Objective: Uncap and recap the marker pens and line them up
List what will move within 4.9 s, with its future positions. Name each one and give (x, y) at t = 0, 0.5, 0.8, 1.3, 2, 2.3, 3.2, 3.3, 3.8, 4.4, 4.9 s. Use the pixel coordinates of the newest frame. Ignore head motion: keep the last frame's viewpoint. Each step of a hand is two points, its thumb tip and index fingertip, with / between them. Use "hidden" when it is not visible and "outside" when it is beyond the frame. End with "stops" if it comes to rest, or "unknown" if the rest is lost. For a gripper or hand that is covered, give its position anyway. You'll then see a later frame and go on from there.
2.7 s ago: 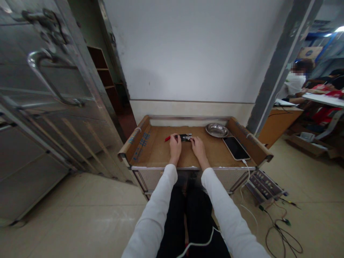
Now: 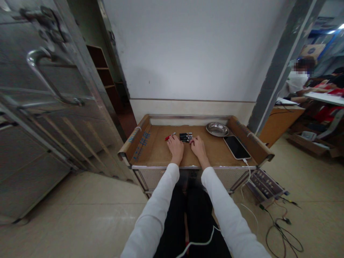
red marker pen: (169, 137) (171, 134) (176, 133) (182, 138) (180, 136) (187, 144) stops
left hand: (178, 141)/(177, 138) (173, 139)/(172, 136) (173, 136)/(175, 134) (184, 138)/(181, 131) (174, 135)/(174, 132) (184, 143)/(186, 143) (182, 143)/(184, 142) (183, 143)/(184, 143) (178, 139)/(179, 139) (174, 139)/(176, 139) (174, 140)/(175, 139)
right hand: (193, 142)/(190, 143) (190, 144)/(186, 143) (189, 144)/(186, 142) (188, 143)/(186, 140) (189, 140)/(186, 140) (192, 138)/(191, 138) (189, 144)/(187, 142) (189, 144)/(188, 143) (196, 141)/(195, 138) stops

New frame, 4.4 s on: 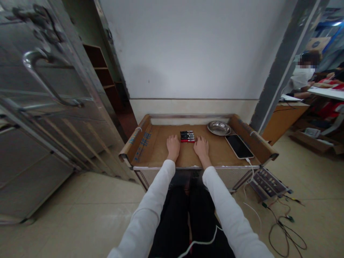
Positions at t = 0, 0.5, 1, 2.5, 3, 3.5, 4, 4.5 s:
left hand: (175, 139)/(178, 139) (176, 140)/(176, 139) (175, 141)/(176, 139) (184, 136)/(185, 134) (187, 138)/(187, 136) (189, 144)/(190, 141) (187, 139)/(188, 138) (187, 139)/(188, 137)
right hand: (197, 142)/(196, 138) (197, 142)/(196, 139) (197, 142)/(197, 139) (193, 134)/(190, 133) (190, 138)/(187, 135) (195, 136)/(193, 135) (196, 136)/(194, 136) (195, 137)/(191, 134)

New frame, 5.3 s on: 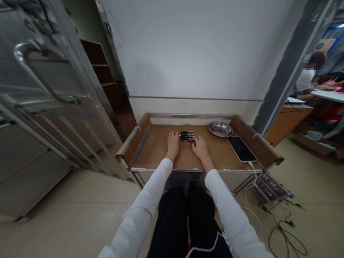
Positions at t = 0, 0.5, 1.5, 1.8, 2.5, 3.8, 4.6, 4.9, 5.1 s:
black marker pen: (187, 139) (187, 139) (189, 138) (189, 138) (187, 139) (171, 137) stops
left hand: (175, 136)/(178, 136) (184, 141)/(187, 140) (187, 140)/(189, 138) (188, 139)/(189, 136) (188, 140)/(189, 138) (184, 139)/(185, 138) (187, 141)/(189, 141) stops

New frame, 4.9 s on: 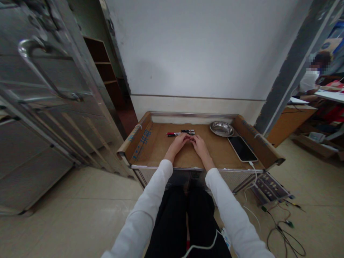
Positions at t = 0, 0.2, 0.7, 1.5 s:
right hand: (192, 141)/(189, 139) (191, 141)/(188, 140) (194, 138)/(192, 137) (190, 141)/(189, 128)

